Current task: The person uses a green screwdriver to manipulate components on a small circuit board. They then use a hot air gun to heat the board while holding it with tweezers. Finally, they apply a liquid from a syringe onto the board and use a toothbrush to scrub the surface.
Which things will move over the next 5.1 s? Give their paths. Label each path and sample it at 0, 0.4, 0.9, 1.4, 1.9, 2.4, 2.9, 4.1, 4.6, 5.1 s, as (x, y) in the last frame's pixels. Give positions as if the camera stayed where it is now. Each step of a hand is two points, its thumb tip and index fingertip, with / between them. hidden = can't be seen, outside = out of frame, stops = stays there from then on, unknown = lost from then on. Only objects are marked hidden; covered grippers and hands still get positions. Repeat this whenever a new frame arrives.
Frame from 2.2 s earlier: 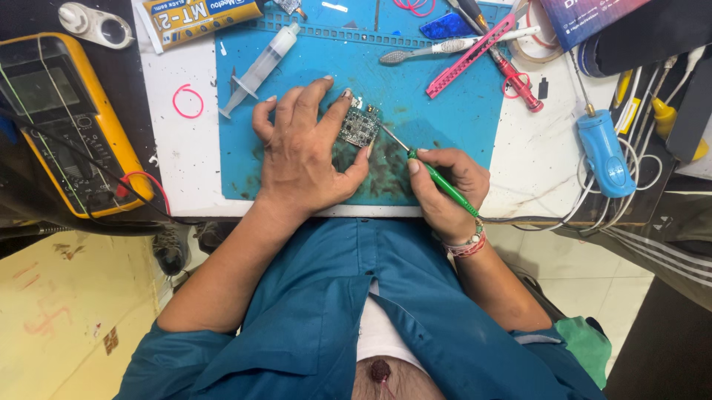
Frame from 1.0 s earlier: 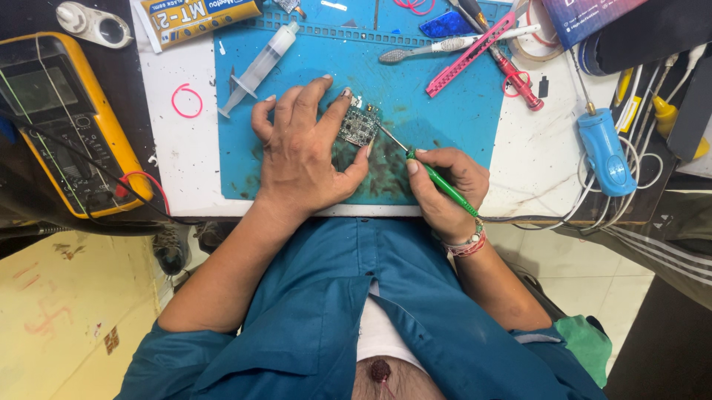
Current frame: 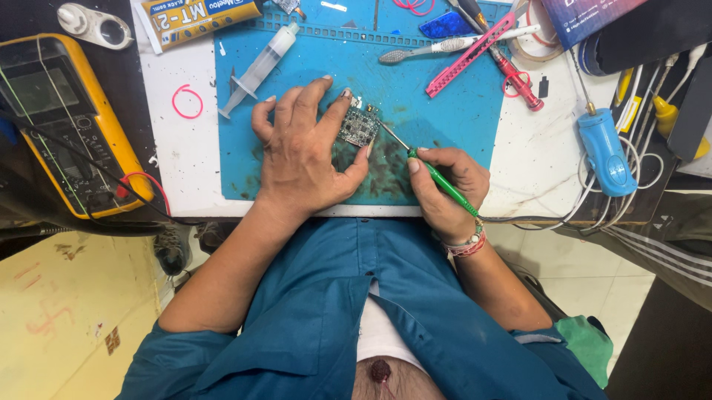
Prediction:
small circuit board: (355, 121) (355, 121) (355, 122) (355, 121) (355, 121) (354, 109) (362, 107) stops
right hand: (416, 161)/(422, 153) (415, 160)/(421, 154) (415, 161)/(421, 156) (416, 161)/(421, 155) (425, 161)/(434, 150) (422, 168)/(427, 159) (413, 172)/(420, 166) stops

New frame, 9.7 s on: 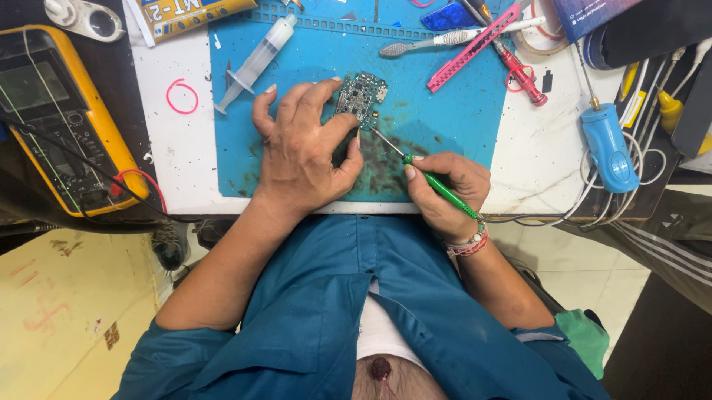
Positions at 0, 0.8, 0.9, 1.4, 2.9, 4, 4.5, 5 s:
small circuit board: (360, 100) (360, 100) (360, 101) (360, 100) (359, 99) (356, 115) stops
left hand: (355, 143)/(352, 125) (356, 143)/(351, 126) (356, 143)/(350, 125) (356, 143)/(352, 126) (355, 143)/(352, 118) (364, 145)/(350, 82) (364, 148)/(347, 89) (364, 148)/(348, 92)
right hand: (411, 167)/(416, 164) (412, 166)/(417, 162) (412, 166)/(417, 161) (411, 166)/(416, 161) (417, 164)/(423, 156) (426, 161)/(434, 152) (416, 166)/(423, 162) (415, 165)/(422, 161)

